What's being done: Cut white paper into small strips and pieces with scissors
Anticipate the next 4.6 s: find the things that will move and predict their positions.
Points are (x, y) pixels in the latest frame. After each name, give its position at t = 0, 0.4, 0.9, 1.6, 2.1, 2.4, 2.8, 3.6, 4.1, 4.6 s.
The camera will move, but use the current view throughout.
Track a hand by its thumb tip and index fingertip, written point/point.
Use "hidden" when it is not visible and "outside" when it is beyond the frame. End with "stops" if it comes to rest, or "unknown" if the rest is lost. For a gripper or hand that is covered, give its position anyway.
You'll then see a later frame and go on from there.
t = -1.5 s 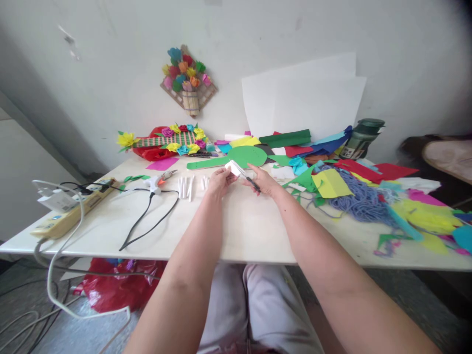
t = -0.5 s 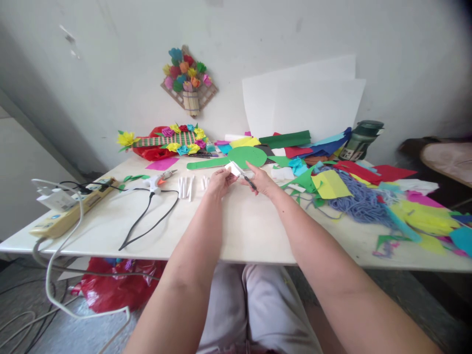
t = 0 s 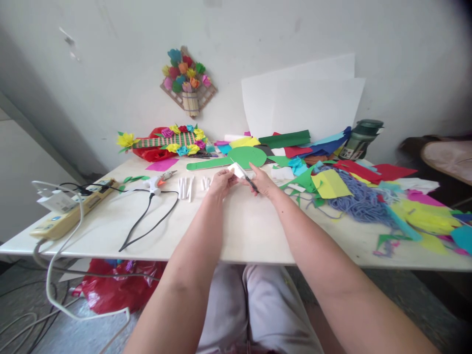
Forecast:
black-handled scissors: (247, 179) (248, 178) (247, 178) (250, 177) (249, 178) (248, 178) (255, 175) (269, 175) (272, 182) (277, 180)
folded white paper piece: (235, 170) (236, 170) (236, 171) (238, 173) (239, 175) (238, 175) (231, 170) (228, 166) (239, 167) (291, 152)
left hand: (236, 169)/(233, 173) (236, 168)/(234, 174) (235, 170)/(233, 173) (238, 173)/(239, 175) (236, 176)/(238, 174) (235, 176)/(236, 173) (228, 169)/(229, 169) (228, 167)/(226, 167) (238, 167)/(237, 166) (236, 165)/(236, 166)

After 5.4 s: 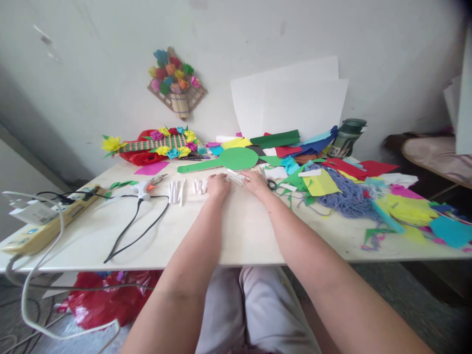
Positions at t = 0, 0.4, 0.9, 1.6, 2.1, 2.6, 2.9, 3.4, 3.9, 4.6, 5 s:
narrow white paper strip: hidden (239, 177) (257, 167) (244, 175) (247, 170) (241, 174) (242, 175) (242, 174) (244, 179) (241, 175) (240, 174)
left hand: (231, 183)/(229, 177) (230, 183)/(230, 177) (228, 181)/(229, 177) (223, 180)/(225, 173) (242, 176)/(241, 168) (245, 176)/(241, 182) (247, 177)/(244, 184) (246, 176)/(241, 183) (246, 179)/(239, 187) (242, 171)/(237, 180) (240, 170)/(236, 176)
right hand: (244, 179)/(240, 174) (242, 179)/(239, 174) (261, 171)/(257, 165) (242, 177)/(240, 175) (246, 167)/(247, 170) (243, 169)/(245, 173) (244, 166)/(249, 174) (244, 165)/(249, 173) (245, 176)/(249, 179) (242, 173)/(245, 178) (243, 170)/(244, 174)

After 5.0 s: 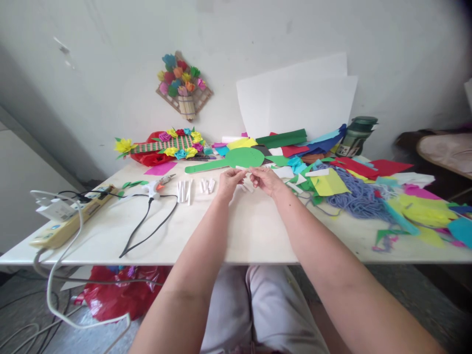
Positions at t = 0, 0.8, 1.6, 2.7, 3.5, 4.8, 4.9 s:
black-handled scissors: (277, 182) (277, 182) (267, 180) (262, 170) (256, 168) (251, 171) (249, 171)
narrow white paper strip: (247, 174) (238, 172) (236, 172) (235, 169) (242, 170) (238, 166) (236, 166)
left hand: (247, 170)/(243, 176) (236, 168)/(235, 175) (239, 167)/(239, 173) (237, 168)/(236, 168) (241, 173)/(241, 167) (242, 173)/(240, 173) (241, 172)/(239, 171)
right hand: (250, 169)/(250, 173) (244, 176)/(245, 179) (267, 174)/(268, 173) (256, 169)/(259, 169) (247, 167)/(250, 165) (243, 169)/(247, 172) (242, 172)/(245, 174)

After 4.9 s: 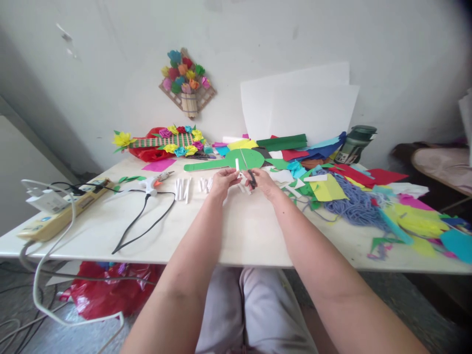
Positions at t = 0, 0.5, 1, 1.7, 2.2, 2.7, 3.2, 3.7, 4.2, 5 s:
left hand: (241, 173)/(239, 171) (238, 170)/(234, 169) (238, 171)/(236, 169) (238, 170)/(235, 166) (238, 170)/(236, 164) (238, 169)/(235, 162) stops
right hand: (242, 173)/(245, 175) (238, 177)/(240, 183) (236, 179)/(241, 184) (237, 177)/(237, 180) (235, 179)/(237, 179) (235, 177)/(237, 178) (237, 178)/(236, 179) (236, 178)/(236, 178) (234, 179)/(235, 176) (233, 178)/(235, 174)

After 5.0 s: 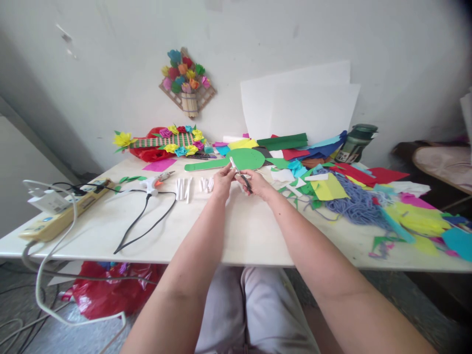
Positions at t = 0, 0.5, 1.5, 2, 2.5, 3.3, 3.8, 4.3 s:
left hand: (238, 167)/(233, 160) (237, 168)/(233, 161) (242, 172)/(240, 163) stops
right hand: (234, 178)/(236, 173) (233, 178)/(237, 171) (240, 174)/(242, 169) (239, 175)/(244, 166) unknown

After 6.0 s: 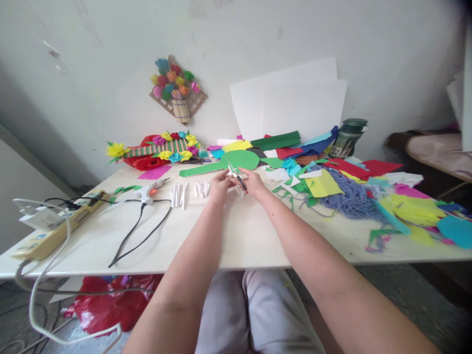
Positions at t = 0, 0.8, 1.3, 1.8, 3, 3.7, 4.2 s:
black-handled scissors: hidden (251, 168) (253, 169) (253, 168) (239, 174) (242, 170) (242, 170)
narrow white paper strip: (232, 171) (242, 180) (244, 181) (241, 175) (231, 177) (231, 171) (232, 171)
left hand: (236, 176)/(232, 168) (242, 180)/(243, 180) (244, 184)/(243, 183) (242, 181)/(241, 182) (226, 170)/(225, 175) (234, 175)/(233, 176) (234, 176)/(233, 173)

